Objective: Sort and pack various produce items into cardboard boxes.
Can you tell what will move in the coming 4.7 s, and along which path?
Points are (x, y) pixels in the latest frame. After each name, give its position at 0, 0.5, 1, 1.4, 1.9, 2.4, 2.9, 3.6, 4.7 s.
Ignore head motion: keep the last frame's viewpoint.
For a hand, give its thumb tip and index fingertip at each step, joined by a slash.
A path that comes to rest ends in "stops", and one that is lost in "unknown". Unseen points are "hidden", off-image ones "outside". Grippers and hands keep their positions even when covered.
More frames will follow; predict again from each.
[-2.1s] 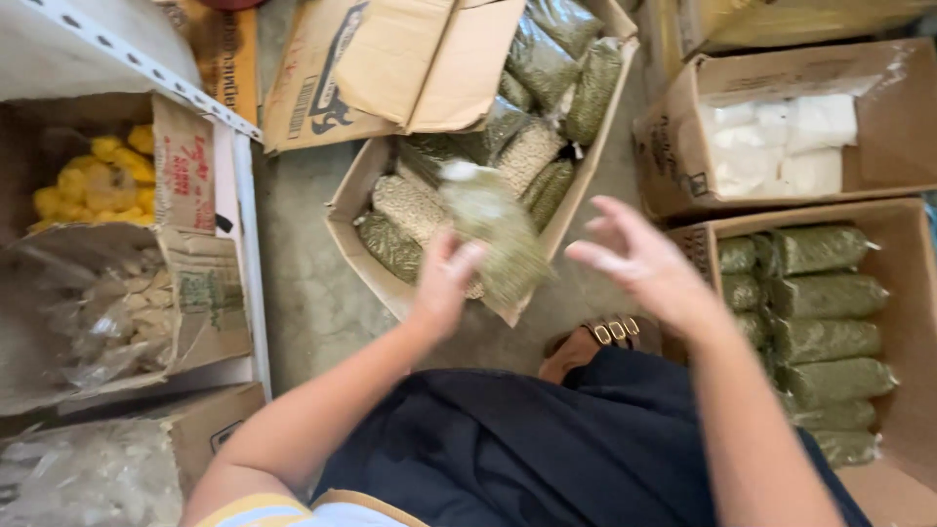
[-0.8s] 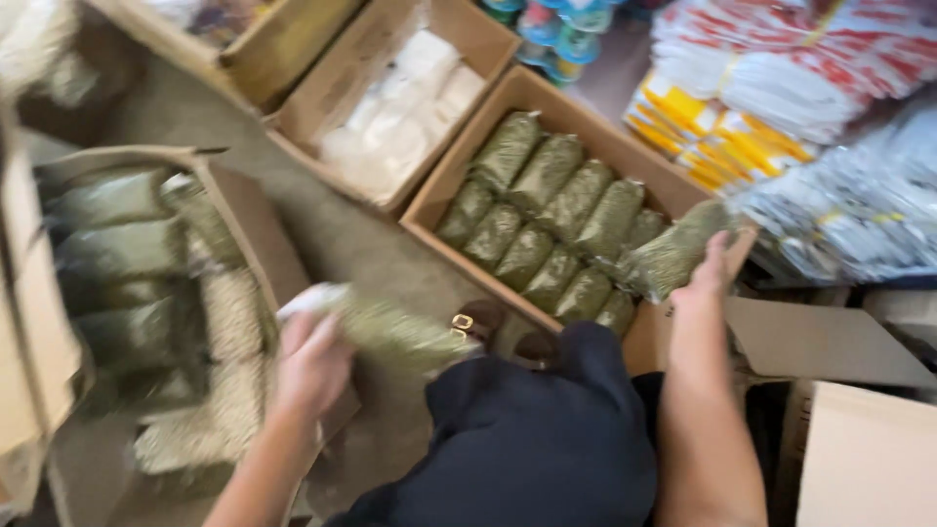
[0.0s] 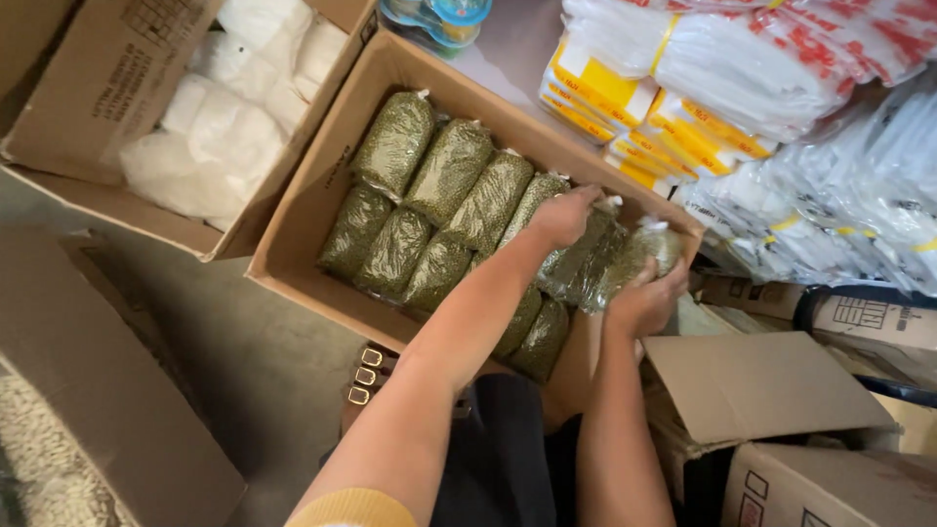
bag of green mung beans: (641, 256) (619, 251) (619, 247) (622, 261) (614, 247) (578, 308) stops
bag of green mung beans: (586, 252) (584, 239) (580, 231) (562, 255) stops
bag of green mung beans: hidden hidden hidden hidden hidden outside outside outside (375, 275)
left hand: (587, 210)/(600, 198) (583, 213)/(609, 189) (585, 256)/(606, 222) (551, 241)/(571, 207) (218, 415)/(229, 371) outside outside outside (197, 418)/(209, 377)
right hand: (655, 253)/(682, 257) (638, 254)/(663, 239) (599, 248)/(631, 229) (567, 239)/(601, 219) (577, 221)/(607, 194) outside outside/(74, 483) outside/(52, 473) (437, 254)/(442, 214)

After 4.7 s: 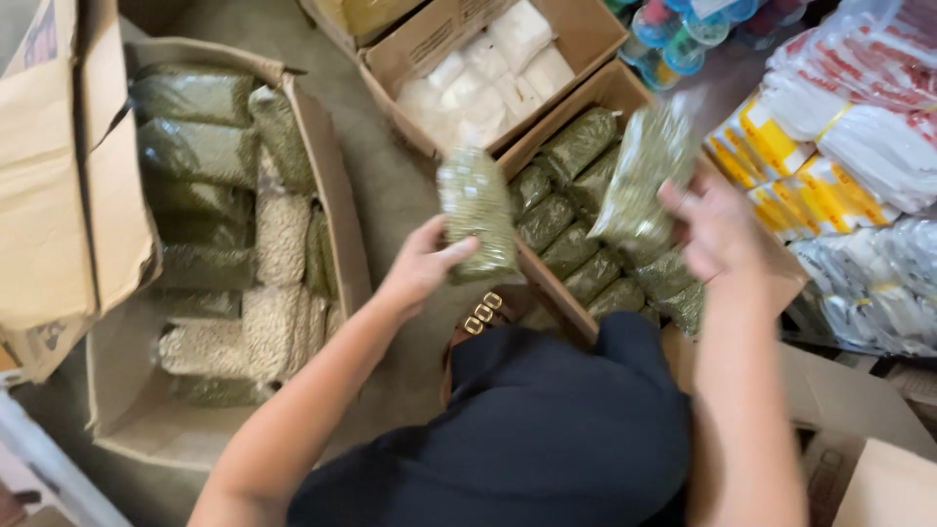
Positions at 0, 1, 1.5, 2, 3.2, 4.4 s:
bag of green mung beans: (644, 176) (549, 248) (550, 251) (501, 206) stops
bag of green mung beans: (477, 212) (527, 215) (527, 211) (493, 194) stops
bag of green mung beans: hidden hidden hidden hidden (213, 244) (424, 220)
bag of green mung beans: hidden hidden hidden hidden (153, 298) (167, 284)
left hand: (473, 241)/(474, 224) (507, 209)/(511, 191) (527, 228)/(546, 209) (356, 342)/(357, 316) (220, 249)/(197, 257) (193, 267)/(194, 298)
right hand: (664, 187)/(664, 169) (556, 258)/(573, 250) (552, 264)/(561, 234) (650, 195)/(647, 170) (362, 313)/(355, 276) (428, 206)/(440, 164)

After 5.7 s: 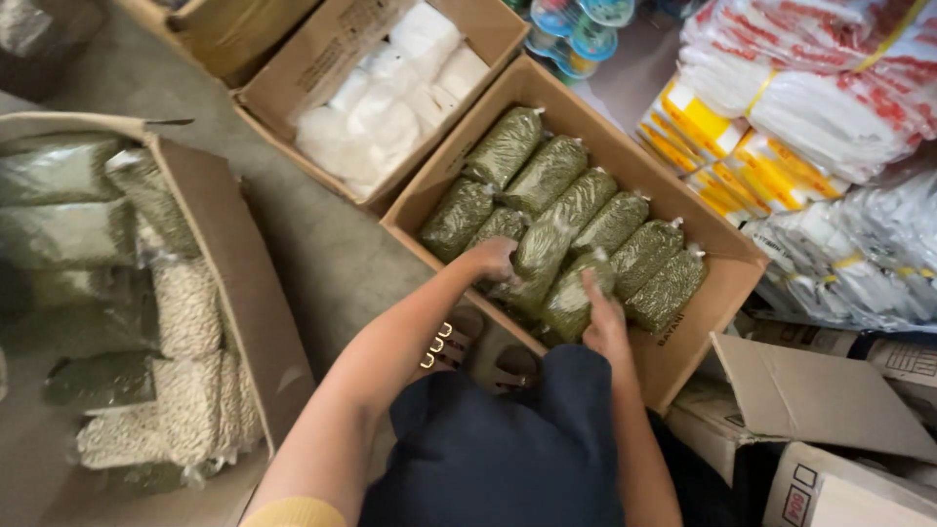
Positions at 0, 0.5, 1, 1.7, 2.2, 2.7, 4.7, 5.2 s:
bag of green mung beans: (577, 297) (548, 309) (547, 302) (539, 300) (529, 272) stops
bag of green mung beans: (536, 263) (517, 283) (522, 276) (517, 268) (505, 249) stops
bag of green mung beans: hidden hidden hidden hidden hidden hidden (178, 461) outside
left hand: (518, 278)/(517, 256) (494, 290)/(492, 277) (494, 267)/(517, 240) (509, 269)/(527, 236) (213, 414)/(219, 389) (197, 388)/(167, 385) (128, 452)/(112, 441) outside
right hand: (585, 274)/(589, 287) (552, 300)/(572, 289) (562, 289)/(578, 281) (547, 274)/(560, 256) (595, 261)/(593, 236) (679, 178)/(669, 170) unknown

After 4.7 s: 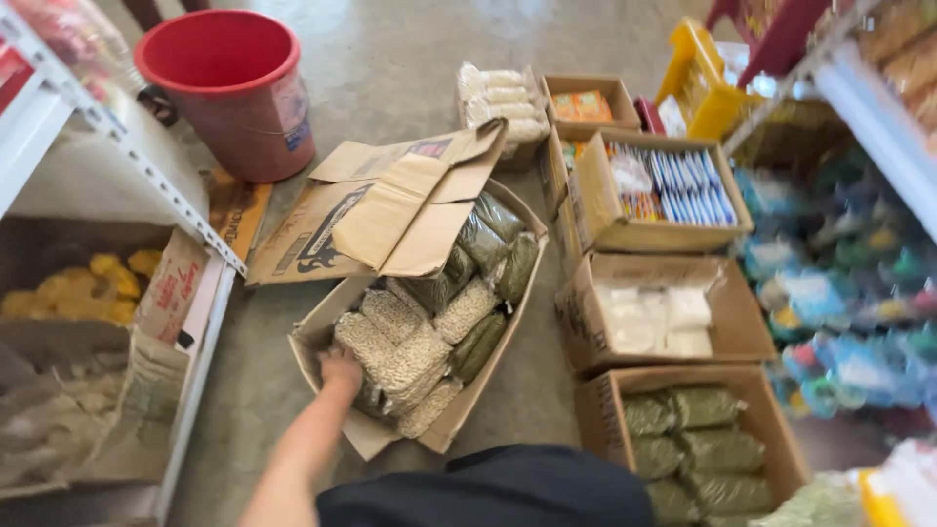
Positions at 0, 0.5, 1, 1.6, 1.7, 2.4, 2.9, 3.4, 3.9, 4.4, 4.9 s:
bag of green mung beans: (366, 395) (507, 340) (780, 429) outside outside outside outside stops
left hand: (353, 362)/(351, 347) (494, 337)/(496, 320) (808, 405)/(809, 385) (762, 521)/(775, 514) outside/(775, 522) outside outside outside (651, 387)/(666, 370) (443, 285)/(442, 283) (447, 272)/(423, 269)

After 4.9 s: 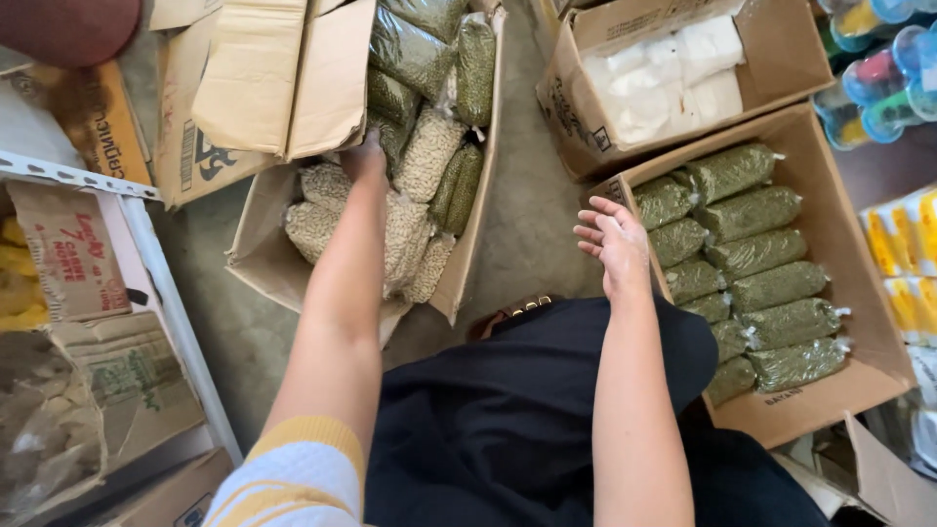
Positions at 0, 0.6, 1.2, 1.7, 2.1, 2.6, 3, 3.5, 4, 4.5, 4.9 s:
bag of green mung beans: (378, 142) (546, 234) (573, 221) (724, 256) (837, 307) (749, 241) (770, 230) (774, 236) (781, 241) stops
bag of green mung beans: hidden (366, 153) (371, 150) (457, 232) (698, 223) (783, 186) (807, 182) (789, 182) (760, 195) stops
bag of green mung beans: (448, 186) (448, 186) (448, 186) (448, 186) (448, 186) (448, 186) (448, 186) (448, 186) (448, 186) (448, 186) (472, 175)
left hand: (379, 129)/(348, 133) (480, 221)/(472, 216) (379, 115)/(357, 123) (446, 229)/(444, 220) (669, 222)/(662, 209) (757, 185)/(754, 171) (768, 191)/(812, 172) (759, 210)/(798, 184) (581, 266)/(604, 251) (417, 183)/(403, 172) (487, 188)/(475, 160)
right hand: (600, 216)/(593, 201) (534, 235)/(539, 212) (592, 212)/(590, 200) (812, 256)/(745, 238) (897, 292)/(857, 290) (800, 237)/(782, 265) (790, 212)/(839, 217) (765, 207)/(800, 196) (921, 252)/(924, 223) (873, 345)/(866, 323) (663, 265)/(658, 243)

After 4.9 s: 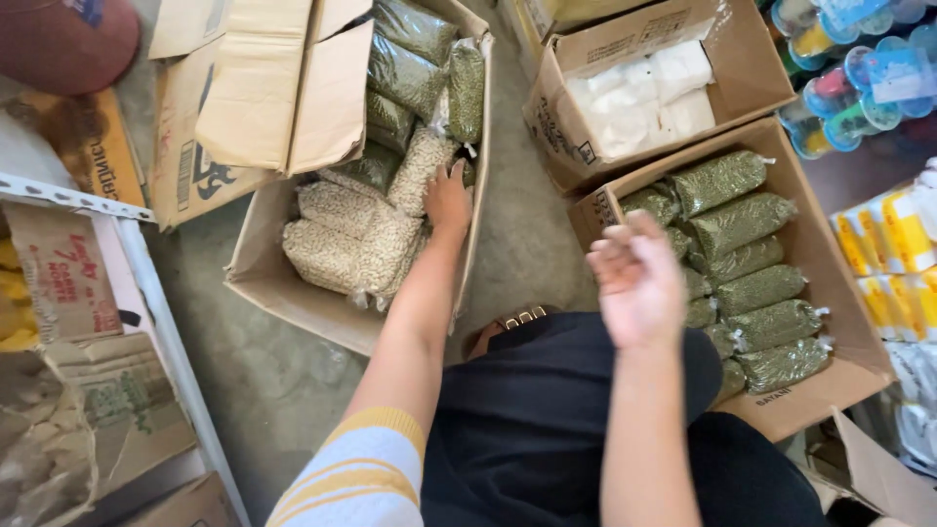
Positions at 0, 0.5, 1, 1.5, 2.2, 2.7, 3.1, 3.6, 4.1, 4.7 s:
bag of green mung beans: (457, 179) (454, 209) (583, 293) (647, 288) (613, 275) (680, 282) (647, 258) (780, 245) (936, 360) (787, 320)
bag of green mung beans: (463, 210) (463, 210) (463, 210) (454, 182) (454, 195) (641, 256) (601, 243) (574, 234) (552, 216) (739, 265)
left hand: (471, 188)/(459, 161) (450, 220)/(444, 206) (555, 309)/(558, 296) (452, 201)/(456, 184) (451, 211)/(444, 205) (606, 315)/(597, 289) (591, 260)/(586, 217) (565, 211)/(583, 212) (554, 213)/(561, 212) (759, 257)/(729, 233)
right hand: (641, 239)/(635, 218) (619, 264)/(608, 248) (594, 276)/(565, 262) (688, 273)/(665, 248) (661, 250)/(623, 229) (742, 282)/(706, 240) (697, 257)/(663, 218) (768, 233)/(741, 203) outside (844, 309)/(816, 326)

